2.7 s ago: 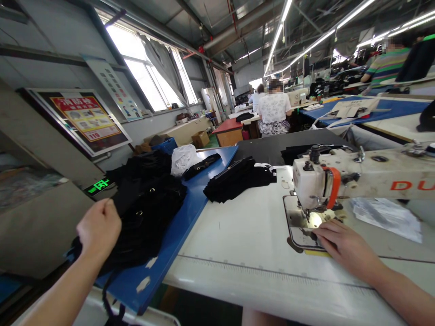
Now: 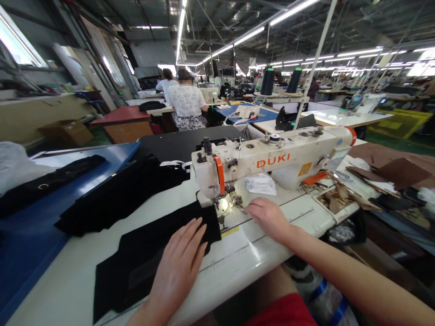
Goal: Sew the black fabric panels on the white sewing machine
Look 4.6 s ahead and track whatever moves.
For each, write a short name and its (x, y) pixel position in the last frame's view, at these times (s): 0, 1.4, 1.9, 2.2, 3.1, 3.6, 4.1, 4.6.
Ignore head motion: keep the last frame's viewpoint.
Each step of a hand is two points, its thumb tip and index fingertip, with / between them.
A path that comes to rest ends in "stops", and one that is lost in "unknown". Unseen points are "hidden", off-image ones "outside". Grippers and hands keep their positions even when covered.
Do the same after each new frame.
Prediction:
black fabric panel with zipper: (150, 259) (150, 259) (150, 259) (150, 259) (163, 240) (164, 237) (164, 235) (151, 250)
small white label: (243, 209) (215, 218) (215, 218) (214, 218) (205, 213) (204, 212) (204, 210) (196, 220)
left hand: (205, 247)/(210, 225) (209, 223)/(216, 224) (210, 223)/(217, 223) (210, 226)/(216, 224) (217, 226)/(220, 213) (217, 223)/(219, 210) (217, 222)/(220, 209) (209, 233)/(213, 216)
right hand: (248, 211)/(243, 213) (220, 250)/(214, 244) (220, 250)/(214, 244) (221, 250)/(215, 245) (222, 215)/(223, 216) (223, 213)/(223, 214) (223, 214)/(224, 216) (225, 216)/(225, 219)

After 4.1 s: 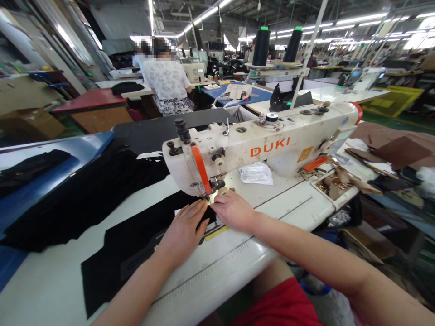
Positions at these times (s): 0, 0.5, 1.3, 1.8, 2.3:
black fabric panel with zipper: (143, 244) (128, 264) outside (105, 181) hidden
stack of black fabric panels: (82, 199) (82, 199) (82, 199) (82, 199) (71, 204)
small white label: (192, 208) (183, 220) hidden hidden hidden
left hand: (208, 220)/(211, 204) (199, 233)/(204, 213) outside (95, 189)/(64, 167) (101, 193)/(96, 172)
right hand: (214, 210)/(216, 212) (216, 213)/(217, 216) (215, 218)/(212, 222) (212, 234)/(202, 238) (134, 170)/(136, 173)

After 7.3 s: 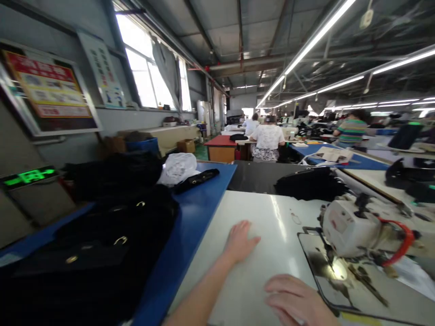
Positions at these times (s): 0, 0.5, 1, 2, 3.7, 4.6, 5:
black fabric panel with zipper: (71, 261) (71, 261) (65, 266) (81, 320) (296, 278) stops
left hand: (256, 241)/(252, 229) (134, 282)/(127, 250) (132, 265)/(133, 259) (210, 224)/(207, 221) (315, 292)/(312, 270) (330, 305)/(317, 279) (333, 306)/(322, 278)
right hand: (277, 308)/(262, 312) outside outside outside (404, 251)/(393, 247) (397, 242)/(407, 261) unknown

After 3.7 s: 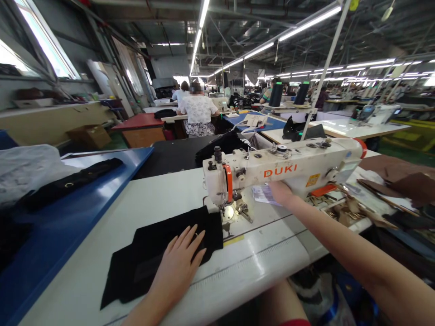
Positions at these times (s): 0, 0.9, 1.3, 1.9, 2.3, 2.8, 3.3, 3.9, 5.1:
black fabric panel with zipper: (162, 254) (162, 254) (162, 254) (162, 254) (162, 254) (162, 254) (162, 254) (163, 248) (170, 243)
small white label: hidden hidden hidden (210, 241) (212, 230) (215, 228) (214, 226) (207, 229) (211, 221)
left hand: (202, 250)/(205, 232) (208, 255)/(206, 238) (204, 257)/(203, 238) (201, 242)/(208, 239) (203, 232)/(212, 229) (211, 232)/(216, 232) (212, 230)/(218, 231) (215, 240)/(220, 227) (220, 233)/(225, 220)

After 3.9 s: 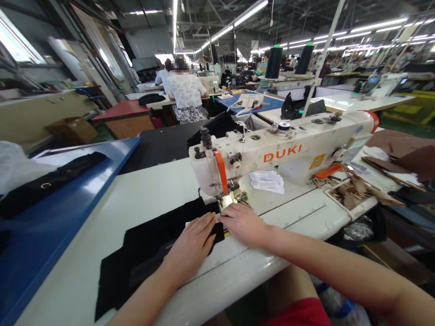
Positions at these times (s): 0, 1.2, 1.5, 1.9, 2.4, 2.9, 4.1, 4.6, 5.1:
black fabric panel with zipper: (155, 250) (165, 242) (164, 237) (165, 236) (164, 236) (149, 253) (141, 200) stops
small white label: (205, 220) (210, 212) (210, 210) (210, 209) (204, 214) (199, 220) (173, 186) stops
left hand: (214, 234)/(219, 218) (220, 225)/(224, 211) (218, 221)/(223, 207) (218, 220)/(222, 207) (217, 212)/(218, 201) (191, 238)/(190, 214) unknown
right hand: (224, 223)/(221, 223) (227, 212)/(227, 213) (227, 211)/(227, 213) (227, 212)/(226, 213) (228, 211)/(229, 214) (229, 220)/(226, 224) unknown

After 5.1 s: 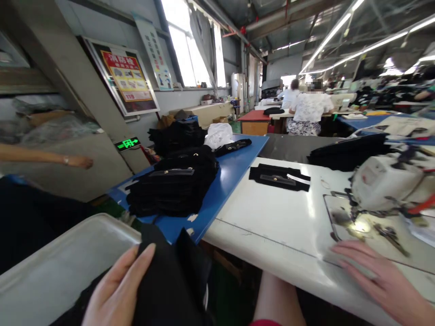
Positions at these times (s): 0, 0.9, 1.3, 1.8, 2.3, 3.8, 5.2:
black fabric panel with zipper: hidden (290, 208) (299, 210) (299, 210) (299, 210) (299, 210) (302, 206)
small white label: hidden hidden hidden hidden outside (336, 211) (334, 212)
right hand: (344, 267)/(333, 253) (369, 238)/(358, 219) outside outside outside/(430, 230) (361, 249)/(350, 242) (359, 227)/(355, 228)

